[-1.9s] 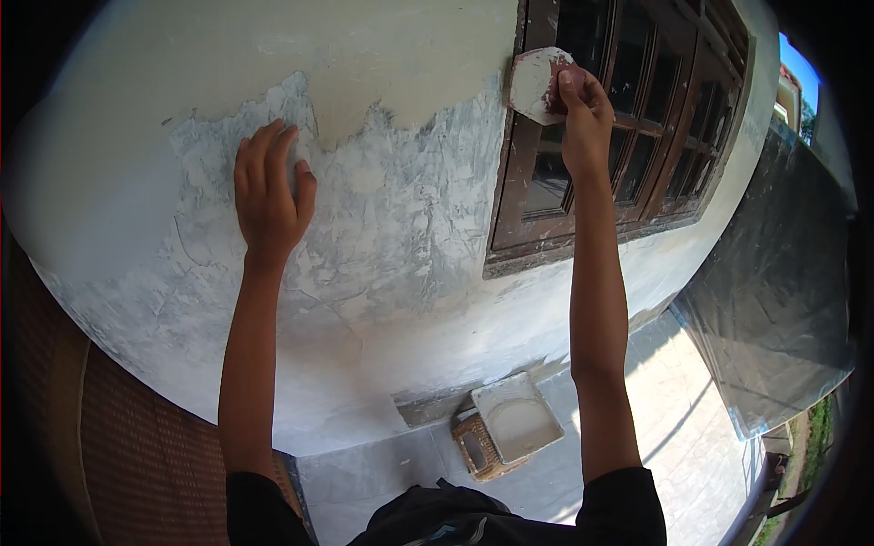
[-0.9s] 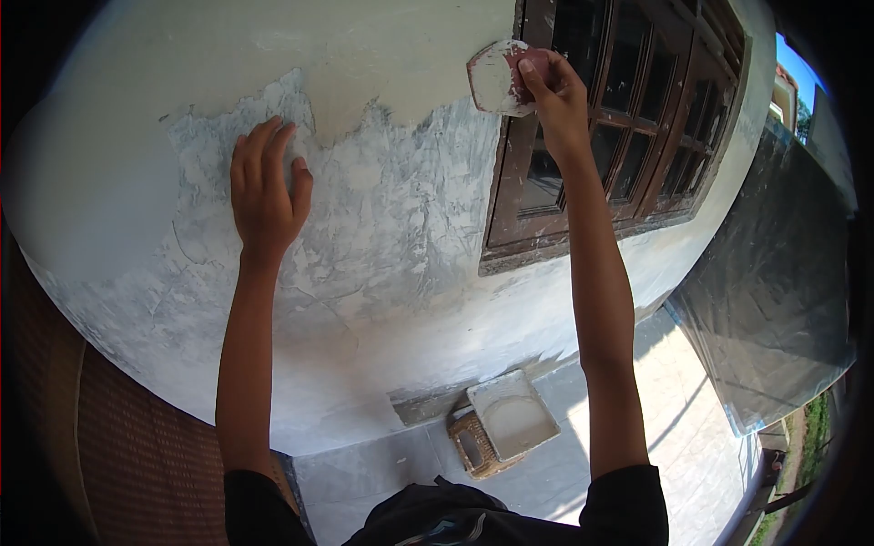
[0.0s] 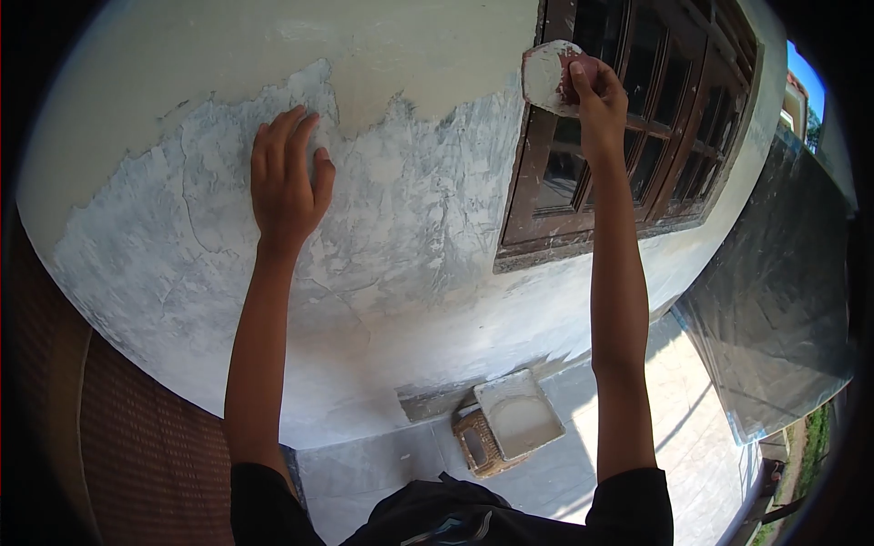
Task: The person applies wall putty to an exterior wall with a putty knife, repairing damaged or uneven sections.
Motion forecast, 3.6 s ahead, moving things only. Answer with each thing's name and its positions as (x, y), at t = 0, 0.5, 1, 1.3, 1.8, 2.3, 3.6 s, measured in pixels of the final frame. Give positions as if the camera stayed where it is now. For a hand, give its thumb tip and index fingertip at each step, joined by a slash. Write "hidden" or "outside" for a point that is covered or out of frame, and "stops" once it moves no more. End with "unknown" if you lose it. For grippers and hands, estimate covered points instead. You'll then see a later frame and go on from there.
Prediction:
red putty scraper: (556, 76) (445, 78) (514, 78) (459, 75) (543, 83) (501, 79) (481, 76)
right hand: (563, 64)/(566, 58) (464, 61)/(478, 53) (528, 65)/(542, 62) (481, 59)/(492, 54) (557, 69)/(565, 68) (520, 68)/(528, 62) (505, 65)/(514, 60)

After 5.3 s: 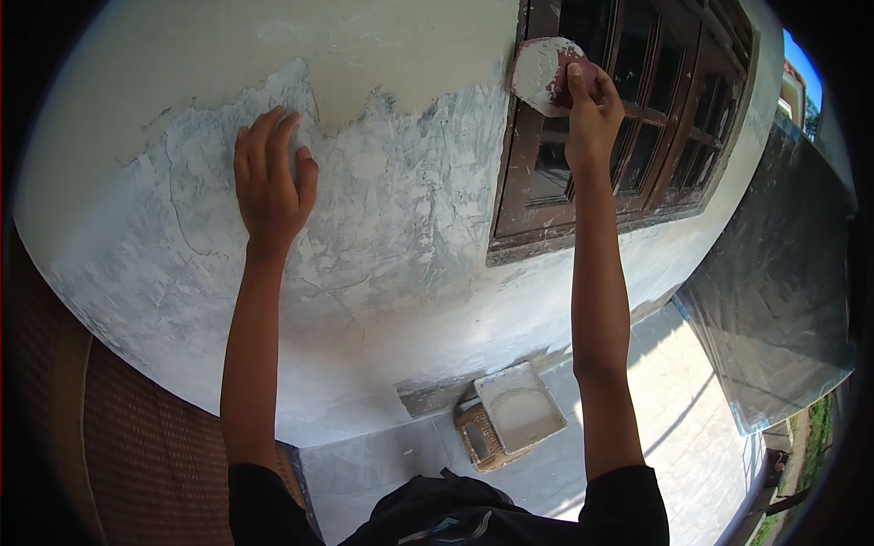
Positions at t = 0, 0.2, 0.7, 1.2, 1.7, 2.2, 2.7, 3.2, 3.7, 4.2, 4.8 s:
red putty scraper: (548, 75) (501, 65) (541, 73) (556, 77) (534, 75) (445, 62) (507, 71) (537, 72) (512, 71) (475, 74) (483, 84)
right hand: (568, 64)/(573, 60) (523, 51)/(531, 45) (565, 64)/(568, 57) (575, 67)/(577, 62) (554, 64)/(562, 62) (461, 50)/(478, 43) (531, 59)/(537, 54) (562, 64)/(567, 59) (535, 58)/(542, 53) (500, 62)/(513, 55) (504, 70)/(515, 62)

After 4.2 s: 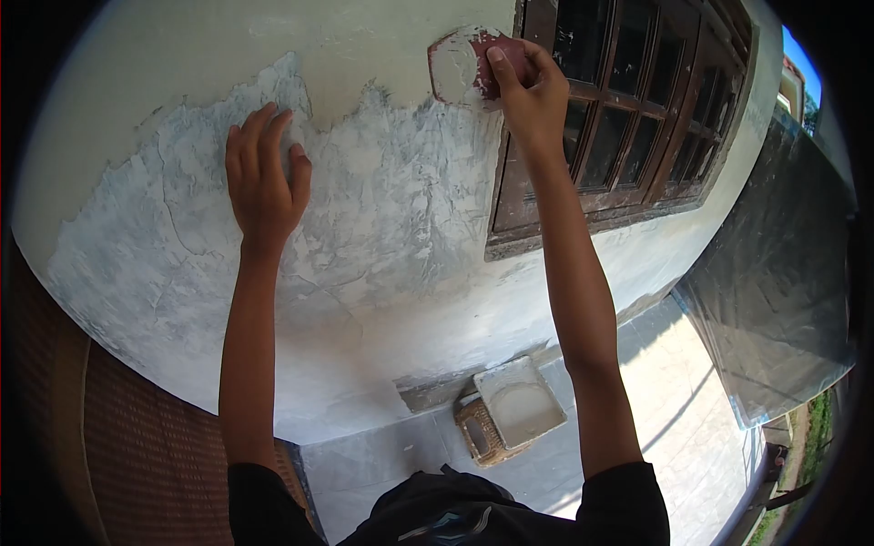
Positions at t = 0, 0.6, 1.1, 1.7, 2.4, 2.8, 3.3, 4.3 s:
red putty scraper: (471, 66) (480, 76) (512, 73) (511, 72) (523, 79) (541, 81) (525, 81) (545, 50)
right hand: (498, 53)/(510, 47) (501, 61)/(512, 54) (532, 61)/(543, 58) (531, 60)/(541, 57) (545, 68)/(551, 65) (562, 71)/(568, 68) (543, 69)/(551, 63) (555, 39)/(561, 27)

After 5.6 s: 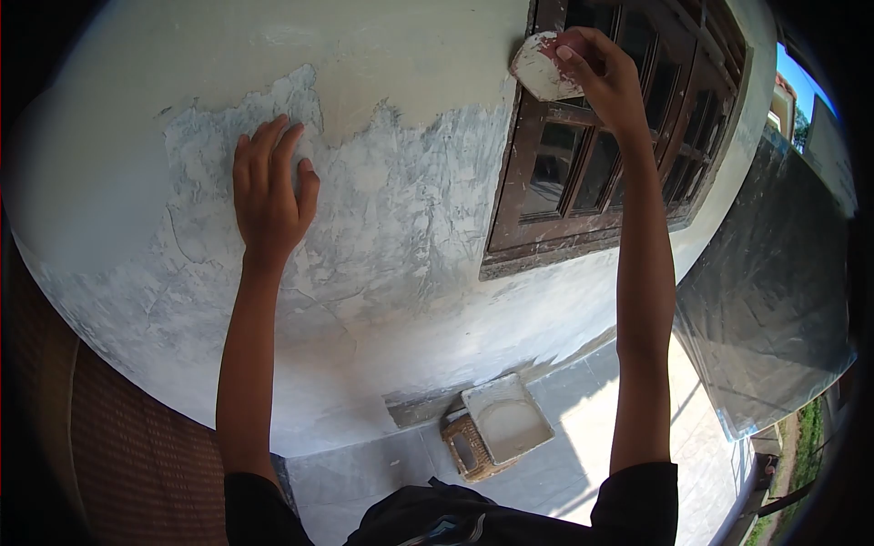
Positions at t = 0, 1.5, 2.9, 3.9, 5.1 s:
red putty scraper: (549, 66) (533, 98) (529, 93) (526, 89) (557, 76)
right hand: (560, 51)/(565, 37) (549, 82)/(546, 73) (545, 84)/(547, 76) (550, 79)/(547, 71) (569, 65)/(569, 56)

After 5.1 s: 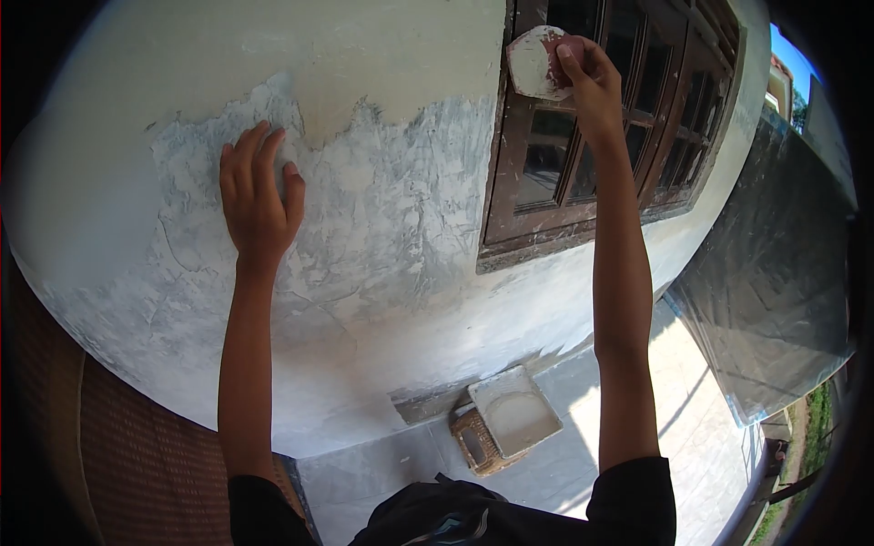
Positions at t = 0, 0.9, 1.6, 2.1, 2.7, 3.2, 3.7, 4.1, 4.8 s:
red putty scraper: (542, 61) (527, 81) (534, 79) (514, 76) (535, 76) (510, 76) (527, 88) stops
right hand: (553, 49)/(553, 40) (536, 70)/(536, 63) (552, 67)/(554, 65) (537, 63)/(538, 57) (549, 64)/(553, 59) (533, 68)/(540, 63) (546, 75)/(552, 74) stops

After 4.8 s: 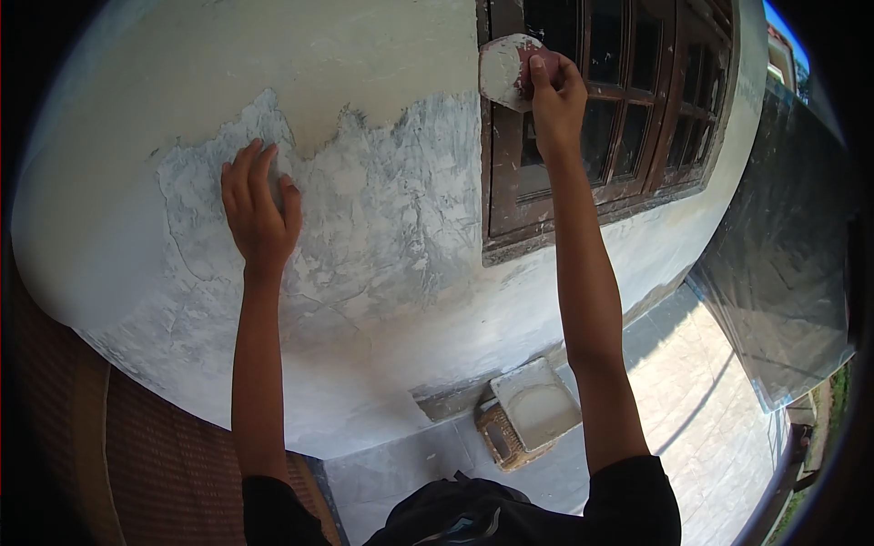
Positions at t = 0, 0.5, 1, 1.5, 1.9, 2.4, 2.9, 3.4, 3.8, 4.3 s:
red putty scraper: (515, 71) (501, 63) (512, 66) (506, 52) (505, 69) (510, 67) (507, 70) (506, 63) (476, 64) (521, 66)
right hand: (531, 57)/(538, 55) (524, 50)/(528, 46) (522, 53)/(528, 49) (528, 37)/(526, 32) (519, 52)/(525, 48) (528, 53)/(531, 48) (517, 58)/(524, 52) (525, 48)/(530, 43) (502, 51)/(511, 45) (534, 52)/(537, 48)

